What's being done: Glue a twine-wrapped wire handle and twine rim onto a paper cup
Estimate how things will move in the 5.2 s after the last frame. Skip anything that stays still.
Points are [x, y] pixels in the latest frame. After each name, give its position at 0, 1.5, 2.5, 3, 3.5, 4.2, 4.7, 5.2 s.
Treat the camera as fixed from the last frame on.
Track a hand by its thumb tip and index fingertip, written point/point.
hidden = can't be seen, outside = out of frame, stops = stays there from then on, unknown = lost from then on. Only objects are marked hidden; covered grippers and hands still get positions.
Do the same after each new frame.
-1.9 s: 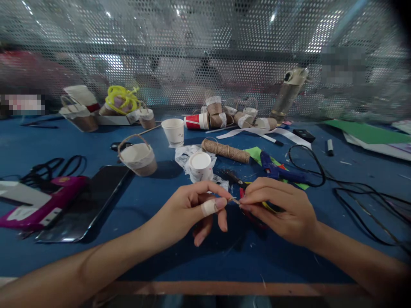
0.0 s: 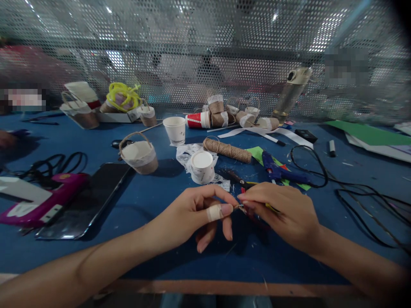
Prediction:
left hand: [234, 205]/[237, 210] [232, 202]/[236, 206] [236, 212]/[237, 217] [236, 212]/[236, 216] [233, 216]/[236, 216] [235, 216]/[234, 228] [231, 219]/[235, 224] [234, 219]/[237, 226]
right hand: [250, 201]/[240, 204] [239, 223]/[250, 224] [247, 212]/[243, 212] [244, 214]/[242, 212] [245, 210]/[242, 212] [247, 211]/[246, 214] stops

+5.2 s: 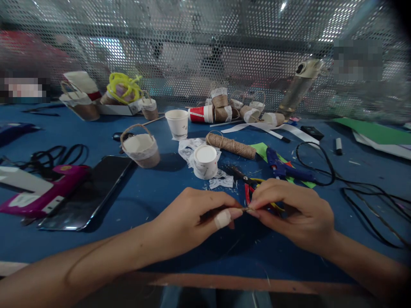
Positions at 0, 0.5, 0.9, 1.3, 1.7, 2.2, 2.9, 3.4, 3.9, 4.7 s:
left hand: [239, 215]/[242, 222] [240, 217]/[242, 224] [236, 216]/[241, 222] [234, 215]/[241, 221] [237, 214]/[241, 221] [230, 215]/[239, 218] [240, 214]/[239, 227] [236, 215]/[240, 222] [228, 215]/[239, 213] [237, 214]/[240, 219]
right hand: [254, 209]/[252, 212] [253, 211]/[251, 212] [251, 212]/[250, 213] [253, 211]/[254, 215] [252, 209]/[253, 213] [252, 215]/[255, 219] stops

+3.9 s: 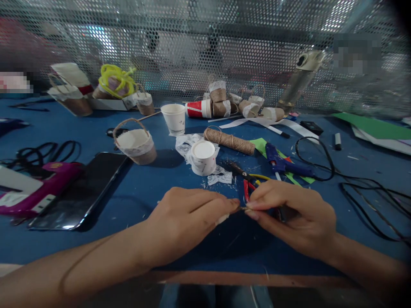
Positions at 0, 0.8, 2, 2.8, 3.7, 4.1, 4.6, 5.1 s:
twine-wrapped wire: [242, 208] [242, 207] [242, 202] [240, 199] [242, 201] [243, 206] [240, 203] [238, 198]
left hand: [226, 212]/[237, 210] [235, 211]/[239, 216] [235, 206]/[238, 214] [227, 203]/[236, 205] [234, 205]/[238, 213] [236, 210]/[238, 221] [224, 206]/[234, 205] [226, 202]/[233, 205]
right hand: [251, 210]/[254, 215] [253, 207]/[254, 213] [250, 204]/[252, 207] [249, 201]/[250, 206] [252, 204]/[252, 209] [252, 206]/[251, 211] [250, 204]/[249, 207] [253, 204]/[258, 199]

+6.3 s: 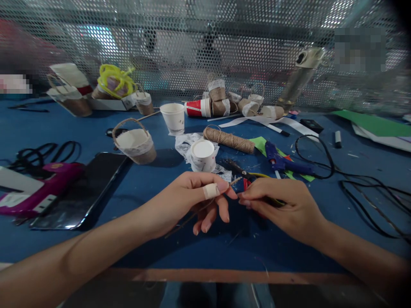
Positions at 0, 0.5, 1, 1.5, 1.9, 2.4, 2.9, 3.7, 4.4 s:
twine-wrapped wire: [211, 201] [210, 201] [209, 203] [235, 195] [235, 193] [238, 195] [235, 195] [238, 189] [237, 197]
left hand: [229, 184]/[235, 199] [230, 184]/[236, 199] [230, 185]/[235, 200] [236, 198]/[234, 208] [235, 199]/[232, 205] [232, 196]/[233, 210] [231, 200]/[232, 205] [214, 191]/[232, 192] [231, 195]/[233, 204]
right hand: [246, 200]/[242, 204] [247, 196]/[245, 207] [242, 198]/[238, 200] [244, 191]/[239, 198] [247, 192]/[245, 204] [253, 192]/[251, 198] [246, 196]/[244, 198] [253, 196]/[244, 194] [245, 198]/[246, 206]

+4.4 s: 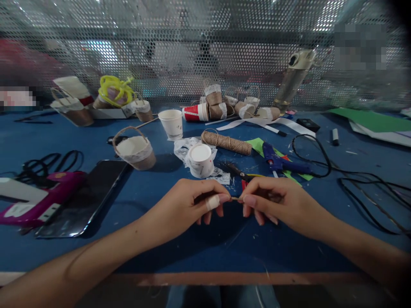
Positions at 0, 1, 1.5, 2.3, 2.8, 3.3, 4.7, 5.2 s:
twine-wrapped wire: [234, 198] [233, 189] [234, 205] [236, 205] [233, 209] [232, 216] [229, 197] [231, 191]
left hand: [228, 197]/[231, 206] [224, 194]/[227, 200] [226, 210]/[234, 210] [228, 212]/[238, 218] [230, 215]/[234, 232] [232, 235]/[228, 243] [228, 206]/[231, 216] [229, 199]/[229, 209]
right hand: [242, 200]/[244, 208] [252, 182]/[245, 181] [240, 207]/[239, 208] [245, 201]/[247, 209] [248, 199]/[250, 211] [248, 205]/[249, 219] [246, 200]/[235, 198] [243, 204]/[243, 208]

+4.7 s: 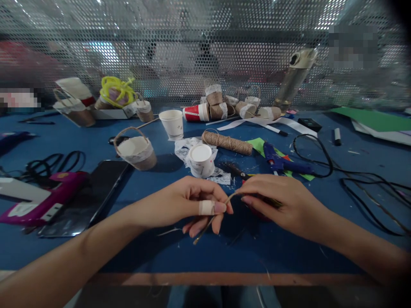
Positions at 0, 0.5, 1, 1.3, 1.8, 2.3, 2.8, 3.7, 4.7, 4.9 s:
twine-wrapped wire: [229, 198] [232, 191] [232, 185] [232, 195] [234, 193] [234, 193] [233, 201] [231, 190] [230, 182] [230, 183]
left hand: [228, 206]/[232, 216] [230, 199]/[230, 209] [227, 195]/[228, 206] [229, 201]/[229, 215] [229, 197]/[229, 211] [230, 194]/[224, 215] [231, 200]/[221, 215] [229, 193]/[215, 209] [225, 183]/[222, 200] [226, 182]/[225, 199]
right hand: [246, 200]/[236, 199] [243, 204]/[244, 208] [242, 201]/[244, 204] [242, 201]/[234, 198] [242, 205]/[250, 212] [241, 194]/[238, 211] [235, 205]/[244, 218] [239, 194]/[252, 217] [245, 186]/[255, 207] [246, 189]/[254, 211]

